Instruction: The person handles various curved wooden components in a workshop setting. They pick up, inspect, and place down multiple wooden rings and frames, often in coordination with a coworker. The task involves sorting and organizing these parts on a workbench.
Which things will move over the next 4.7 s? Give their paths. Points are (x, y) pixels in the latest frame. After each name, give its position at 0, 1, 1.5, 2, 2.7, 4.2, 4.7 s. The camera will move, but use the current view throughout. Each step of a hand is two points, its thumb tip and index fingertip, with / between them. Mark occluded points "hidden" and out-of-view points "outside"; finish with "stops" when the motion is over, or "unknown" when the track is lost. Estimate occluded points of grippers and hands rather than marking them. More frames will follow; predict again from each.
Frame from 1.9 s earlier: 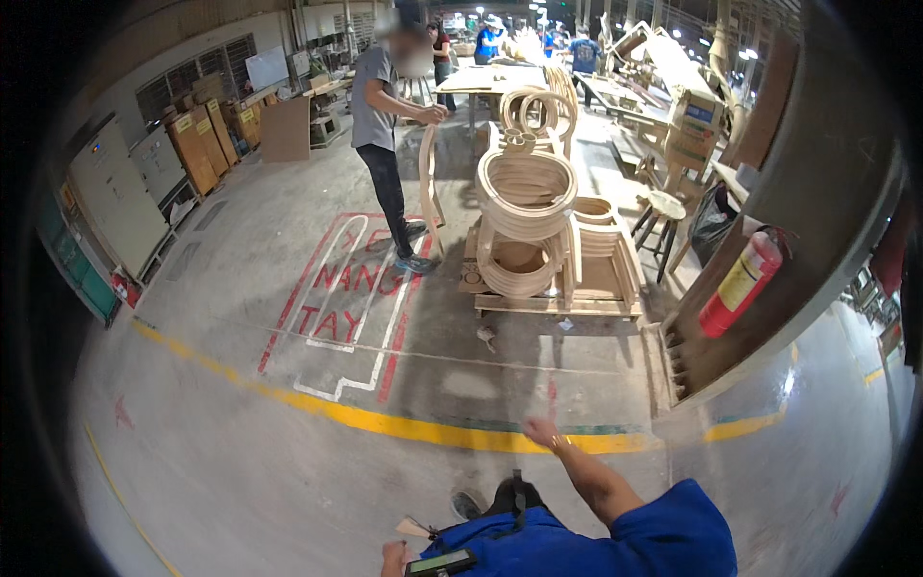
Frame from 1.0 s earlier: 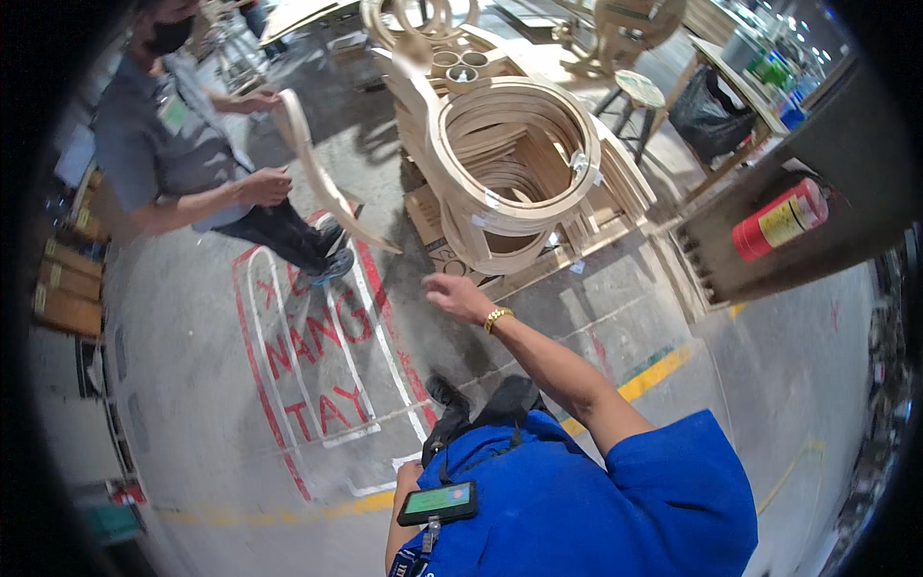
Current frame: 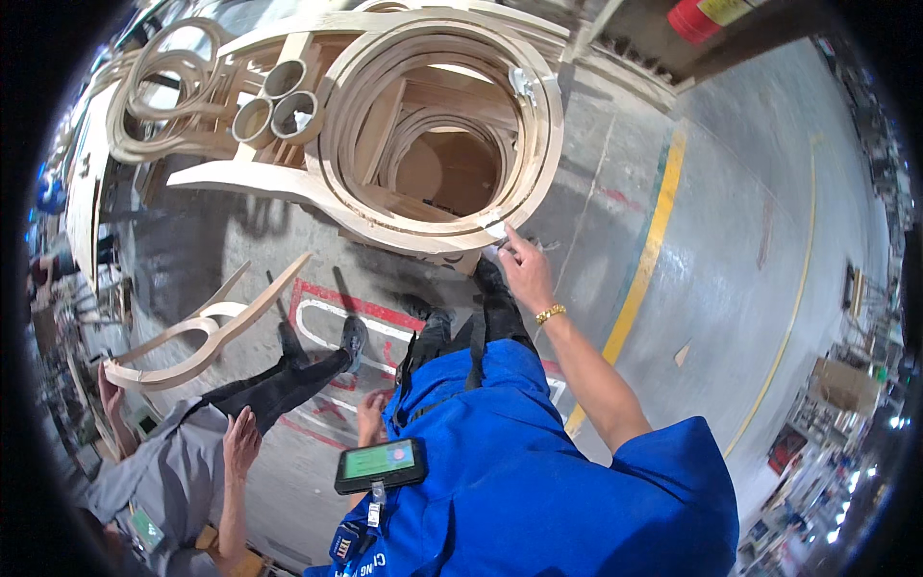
left hand: (382, 393)/(384, 387) (392, 389)/(391, 382) (381, 380)/(379, 374) (393, 395)/(393, 390) (395, 384)/(394, 378) (398, 385)/(398, 379) (402, 388)/(402, 382)
right hand: (504, 251)/(507, 225) (501, 277)/(505, 232) (484, 285)/(478, 238) (489, 251)/(486, 225) (481, 228)/(485, 224) (540, 120)/(550, 85) (535, 120)/(552, 86)

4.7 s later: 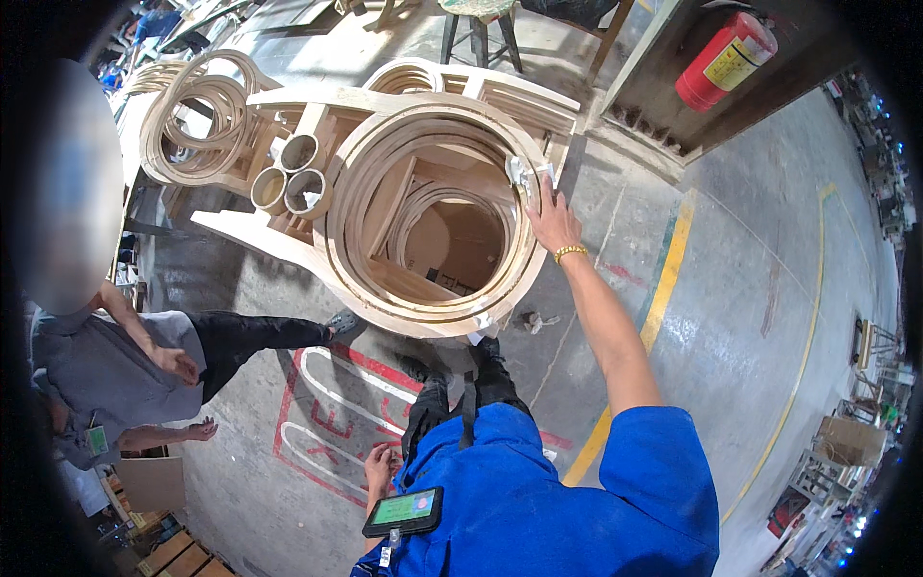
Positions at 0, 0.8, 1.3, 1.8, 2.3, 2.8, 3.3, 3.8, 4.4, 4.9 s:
left hand: (389, 445)/(390, 440) (398, 439)/(398, 434) (402, 441)/(402, 435) (473, 419)/(472, 412) (442, 418)/(441, 407) (508, 390)/(504, 384) (568, 271)/(565, 271) (565, 221)/(561, 226) (644, 219)/(648, 224) (672, 207)/(672, 212)
right hand: (529, 207)/(548, 172) (536, 216)/(548, 185) (543, 246)/(544, 238) (525, 240)/(534, 225) (550, 372)/(553, 358) (605, 344)/(605, 334) (684, 272)/(681, 267) (676, 162)/(671, 161) (559, 86)/(553, 84) (509, 98)/(503, 83)

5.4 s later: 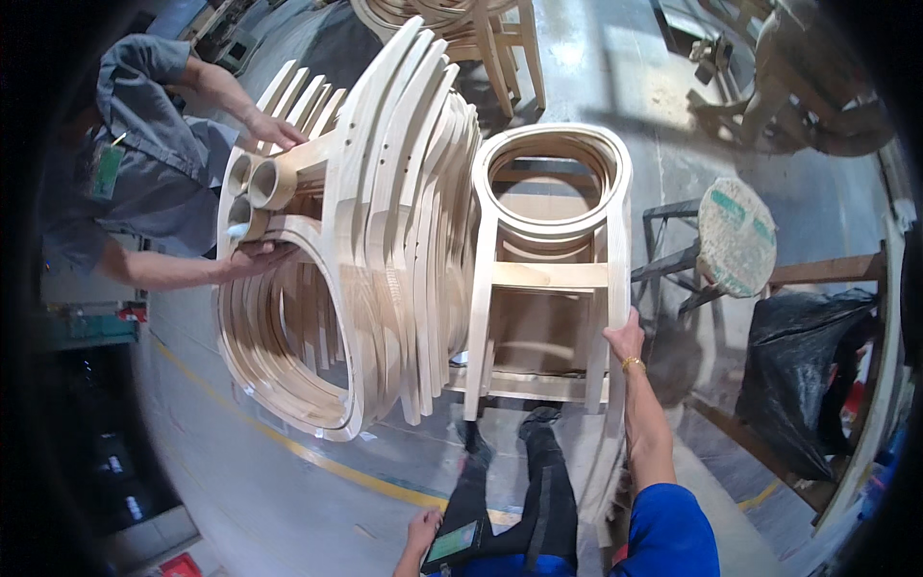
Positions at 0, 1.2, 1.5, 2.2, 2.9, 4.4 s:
wooden chair back frame with round top: (549, 239) outside outside outside (156, 419) (130, 451)
wooden chair back frame with round top: hidden (532, 297) (532, 297) (532, 297) (532, 297) (545, 244)
left hand: (440, 512)/(440, 508) (491, 424)/(502, 413) (493, 500)/(495, 475) (355, 511)/(360, 496) (270, 455)/(267, 441) (409, 524)/(411, 528)
right hand: (607, 328)/(628, 305) outside/(630, 576) (670, 570)/(675, 556) (618, 529)/(637, 504) (462, 504)/(478, 464) (592, 253)/(611, 244)

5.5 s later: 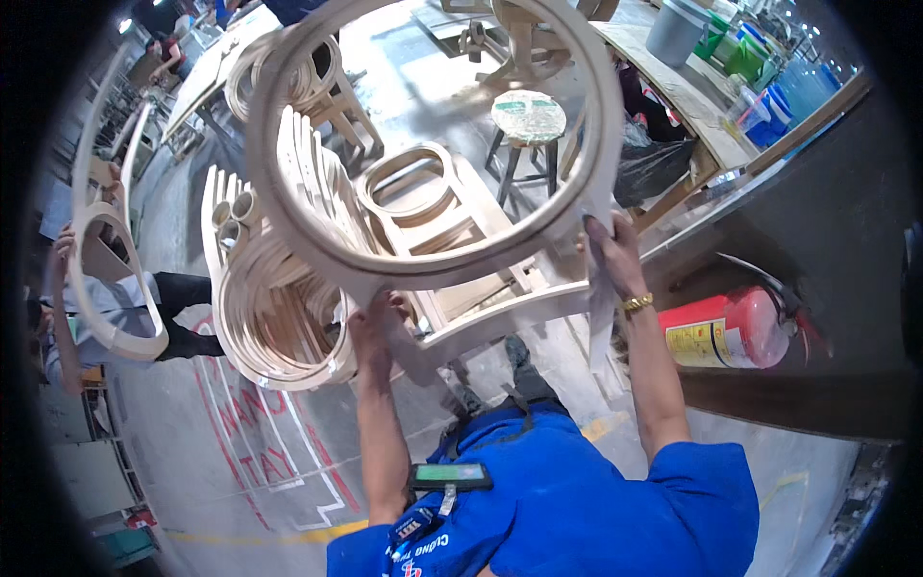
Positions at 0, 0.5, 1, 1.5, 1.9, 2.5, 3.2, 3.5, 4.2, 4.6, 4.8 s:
wooden chair back frame with round top: (454, 271) (371, 283) (350, 250) (375, 265) (398, 318) (439, 350) (455, 355) (458, 353) (462, 357) (443, 373) (443, 371)
left hand: (390, 287)/(400, 290) (266, 349)/(277, 346) (205, 352)/(230, 323) (246, 343)/(263, 328) (317, 379)/(308, 372) (352, 399)/(340, 390) (245, 325)/(231, 313) (245, 321)/(228, 315) (248, 338)/(227, 335) (242, 357)/(223, 353) (241, 351)/(233, 347)
right hand: (596, 224)/(596, 222) (502, 159)/(488, 177) (496, 103)/(474, 124) (502, 138)/(484, 148) (490, 211)/(493, 221) (514, 254)/(518, 259) (532, 270)/(535, 274) (534, 273)/(535, 269) (540, 274)/(543, 258) (520, 286)/(521, 284) (517, 287)/(519, 286)

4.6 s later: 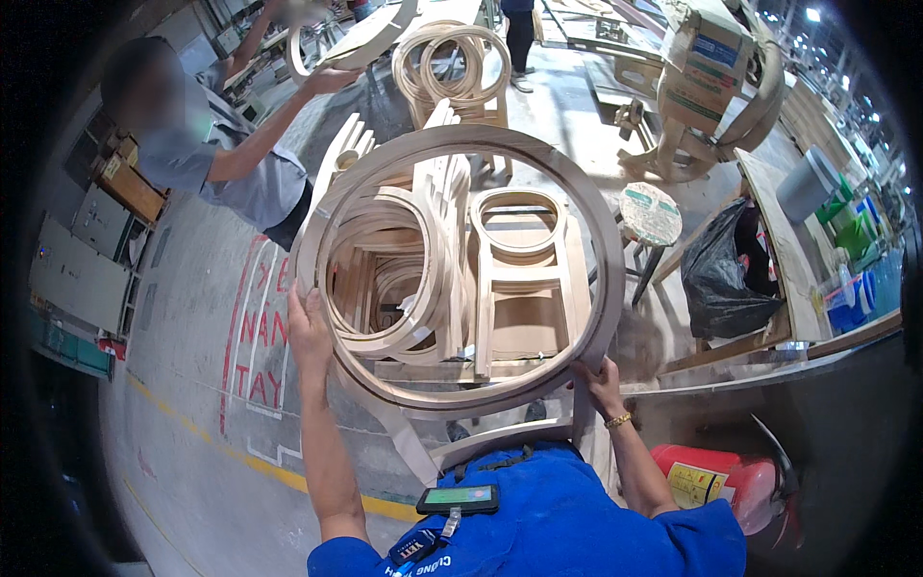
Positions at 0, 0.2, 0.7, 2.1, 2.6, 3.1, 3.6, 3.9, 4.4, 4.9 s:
wooden chair back frame with round top: (473, 401) (473, 399) (460, 400) (463, 384) (462, 383) (462, 380) (470, 381) (473, 380) (479, 376) (482, 373)
left hand: (313, 291)/(296, 278) (315, 286)/(308, 278) (312, 287)/(315, 291) (377, 373)/(380, 367) (395, 371)/(388, 368) (401, 365)/(396, 363) (404, 360)/(400, 361) (404, 359)/(402, 362) (414, 369)/(401, 367) (415, 365)/(403, 364)
right hand: (574, 364)/(575, 362) (571, 363)/(572, 363) (566, 361)/(568, 361) (557, 351)/(564, 345) (547, 344)/(556, 344) (552, 335)/(558, 341) (544, 353)/(561, 345) (547, 359)/(565, 332) (551, 354)/(564, 332) (553, 355)/(565, 335)

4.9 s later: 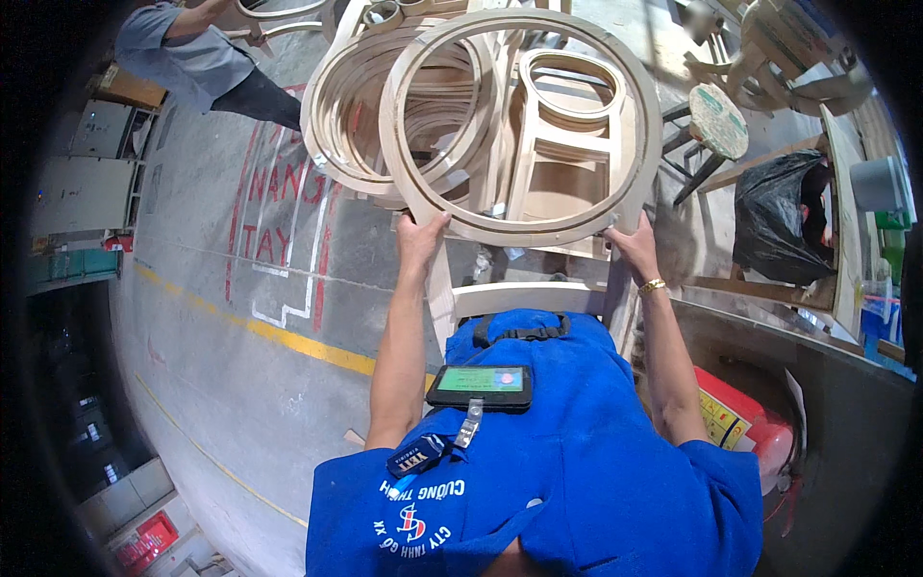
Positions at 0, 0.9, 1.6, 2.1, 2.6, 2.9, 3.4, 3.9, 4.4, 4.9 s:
wooden chair back frame with round top: (522, 234) (520, 257) (516, 274) (515, 266) (514, 270) (520, 268) (521, 267) (522, 259) (516, 257) (548, 271)
left hand: (444, 215)/(429, 213) (434, 246)/(413, 233) (424, 273)/(411, 256) (435, 254)/(424, 243) (441, 260)/(430, 251) (445, 258)/(433, 249) (450, 251)/(439, 243) (452, 243)/(439, 232) (452, 243)/(438, 233) (474, 261)/(462, 250)
right hand: (605, 229)/(620, 211) (617, 256)/(630, 235) (613, 268)/(626, 245) (579, 267)/(592, 226) (522, 292)/(529, 258) (557, 279)/(567, 252) (522, 290)/(522, 261) (582, 266)/(575, 249) (556, 271)/(550, 249) (497, 150)/(472, 134)

